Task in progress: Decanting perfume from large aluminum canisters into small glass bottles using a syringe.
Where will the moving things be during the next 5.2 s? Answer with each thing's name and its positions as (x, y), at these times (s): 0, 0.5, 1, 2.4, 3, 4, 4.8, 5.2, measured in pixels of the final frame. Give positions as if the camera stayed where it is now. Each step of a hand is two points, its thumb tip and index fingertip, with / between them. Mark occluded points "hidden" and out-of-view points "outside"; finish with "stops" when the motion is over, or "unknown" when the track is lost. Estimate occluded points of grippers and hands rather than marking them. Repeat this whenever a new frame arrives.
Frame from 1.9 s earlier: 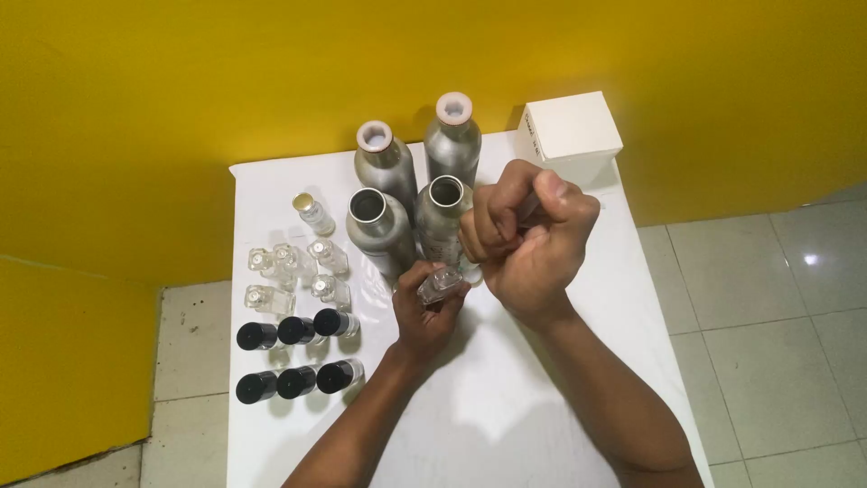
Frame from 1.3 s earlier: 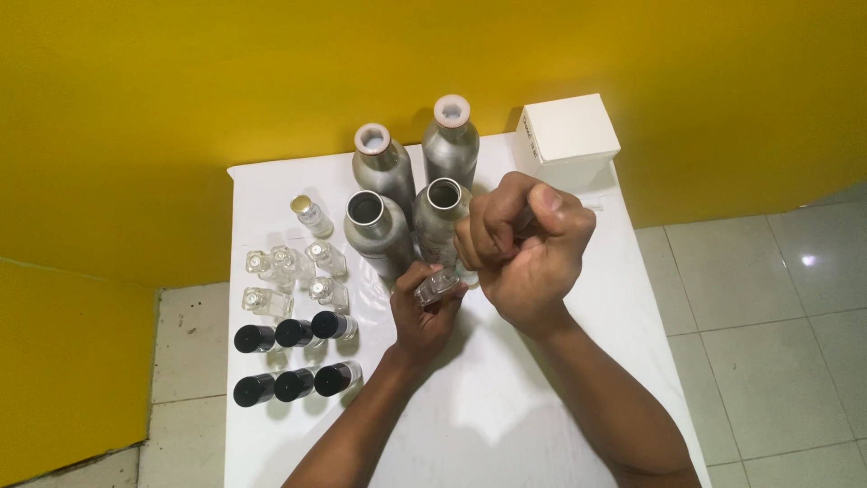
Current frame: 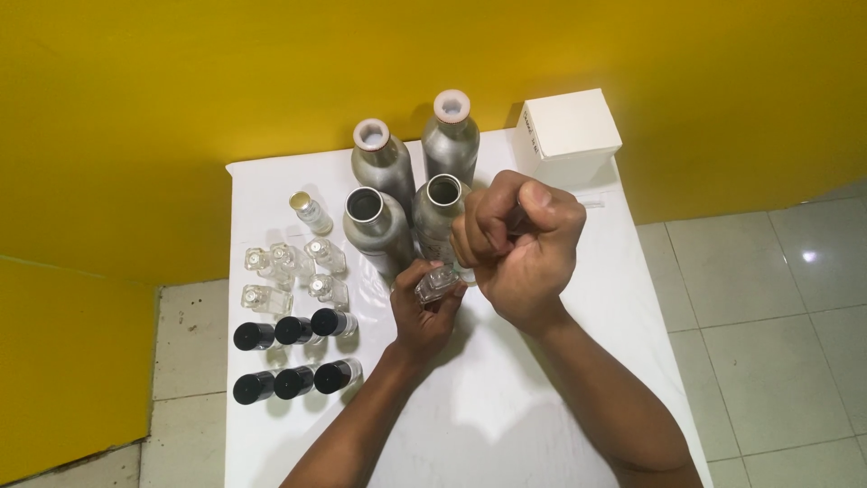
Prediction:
clear plastic syringe with green needle hub: (509, 240) (508, 241) (508, 241) (508, 233) (477, 216) (485, 211) (501, 212) (505, 212)
right hand: (535, 189)/(504, 248) (533, 191)/(505, 248) (534, 192)/(503, 249) (530, 194)/(504, 250) (501, 189)/(452, 186) (514, 183)/(450, 183) (546, 184)/(489, 203) (555, 171)/(498, 219)

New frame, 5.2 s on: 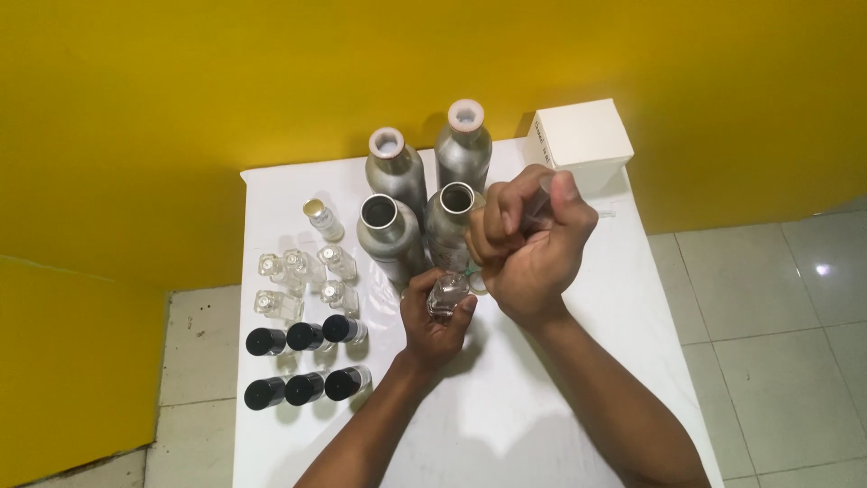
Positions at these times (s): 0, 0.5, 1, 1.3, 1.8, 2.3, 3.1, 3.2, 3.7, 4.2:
clear plastic syringe with green needle hub: (520, 221) (525, 219) (593, 161) (546, 154) (491, 163) (483, 166) (471, 184) (471, 185) (463, 180) (464, 177)
right hand: (571, 181)/(513, 227) (581, 189)/(521, 224) (672, 156)/(606, 135) (601, 140)/(548, 114) (516, 134)/(475, 126) (513, 143)/(458, 142) (483, 160)/(457, 169) (485, 160)/(461, 169) (474, 154)/(438, 142) (481, 153)/(441, 126)

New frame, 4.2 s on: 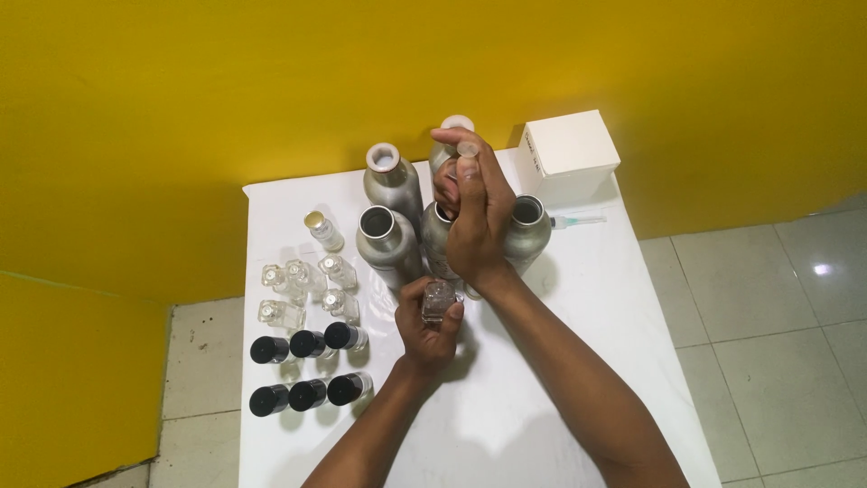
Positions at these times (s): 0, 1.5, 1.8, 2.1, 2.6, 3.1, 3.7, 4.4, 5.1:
clear plastic syringe with green needle hub: (457, 184) (461, 176) (459, 173) (464, 175) (459, 166) (461, 166) (470, 162) (454, 166) (448, 171)
right hand: (472, 161)/(434, 135) (469, 155)/(444, 117) (468, 156)/(441, 115) (474, 158)/(446, 121) (460, 137)/(437, 114) (475, 141)/(436, 117) (493, 126)/(449, 114) (469, 134)/(431, 131) (459, 140)/(425, 141)

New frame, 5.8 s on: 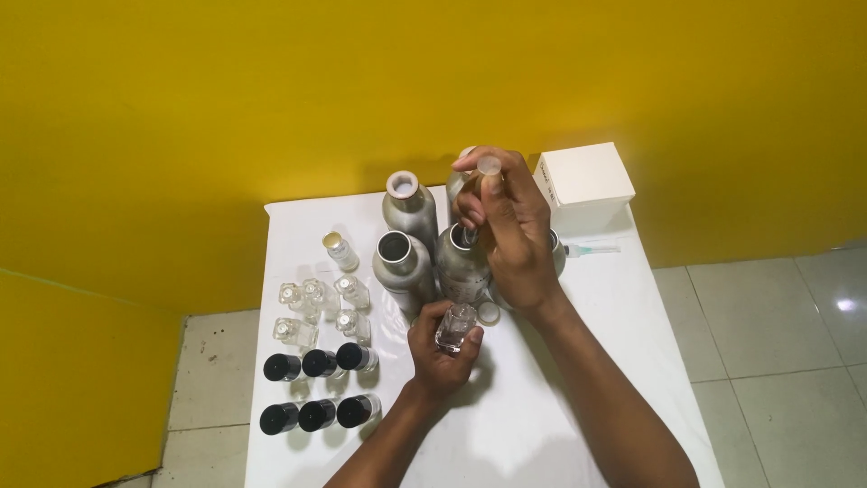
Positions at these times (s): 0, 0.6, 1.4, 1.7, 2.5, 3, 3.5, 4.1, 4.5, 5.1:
clear plastic syringe with green needle hub: (477, 205) (483, 202) (491, 201) (488, 205) (500, 181) (487, 184) (487, 181) (544, 175) (550, 235) (535, 235)
left hand: (480, 329)/(464, 312) (475, 329)/(458, 309) (476, 330)/(459, 309) (476, 331)/(461, 311) (477, 328)/(460, 310) (474, 329)/(458, 309) (471, 325)/(455, 307) (470, 323)/(453, 307) (466, 325)/(444, 305) (464, 324)/(444, 304)
right hand: (497, 176)/(456, 164) (496, 178)/(468, 164) (511, 177)/(476, 163) (505, 183)/(473, 168) (496, 209)/(512, 100) (472, 198)/(474, 146) (469, 200)/(471, 172) (536, 179)/(532, 140) (583, 233)/(553, 242) (556, 211)/(548, 240)

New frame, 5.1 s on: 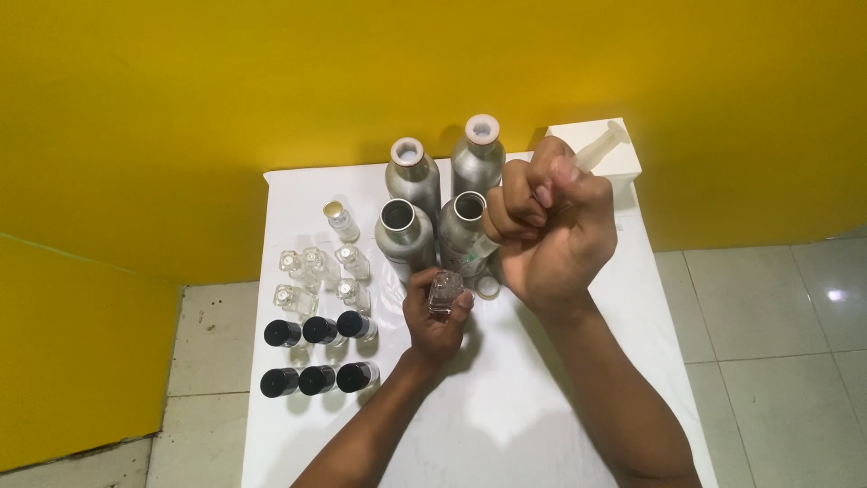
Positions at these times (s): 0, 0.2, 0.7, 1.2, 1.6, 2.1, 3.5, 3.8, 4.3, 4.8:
clear plastic syringe with green needle hub: (542, 194) (538, 191) (533, 199) (523, 212) (520, 214) (521, 217) (535, 218) (528, 217) stops
left hand: (466, 296)/(447, 276) (465, 295)/(446, 277) (470, 298)/(447, 276) (471, 298)/(450, 277) (470, 297)/(449, 275) (471, 297)/(450, 278) (470, 298)/(450, 276) (473, 298)/(456, 272) (443, 295)/(463, 265) (467, 303)/(451, 263)
right hand: (565, 169)/(555, 200) (573, 162)/(546, 200) (602, 151)/(548, 218) (580, 164)/(538, 225) (572, 162)/(534, 226) (569, 163)/(535, 225) (583, 166)/(552, 222) (579, 168)/(544, 222) (566, 179)/(531, 230) (572, 173)/(538, 227)

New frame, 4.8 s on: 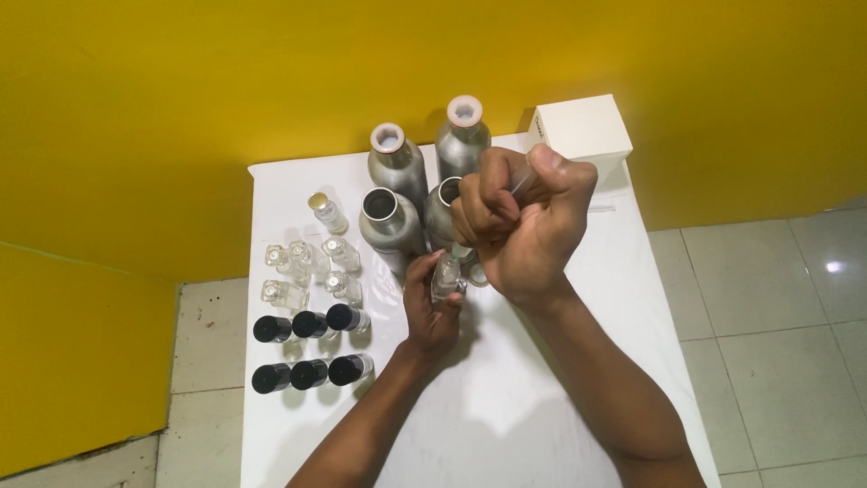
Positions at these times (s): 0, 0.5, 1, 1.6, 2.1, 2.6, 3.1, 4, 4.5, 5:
clear plastic syringe with green needle hub: (503, 205) (506, 198) (506, 205) (514, 204) (502, 211) (505, 212) (504, 213) (507, 216) (530, 205) (687, 168)
left hand: (458, 293)/(440, 253) (475, 282)/(447, 251) (469, 274)/(442, 256) stops
right hand: (552, 153)/(519, 212) (552, 146)/(526, 205) (556, 151)/(526, 211) (558, 152)/(538, 207) (541, 159)/(527, 215) (540, 161)/(528, 215) (533, 167)/(527, 215) (536, 173)/(530, 221) (581, 148)/(561, 195) (811, 161)/(722, 171)

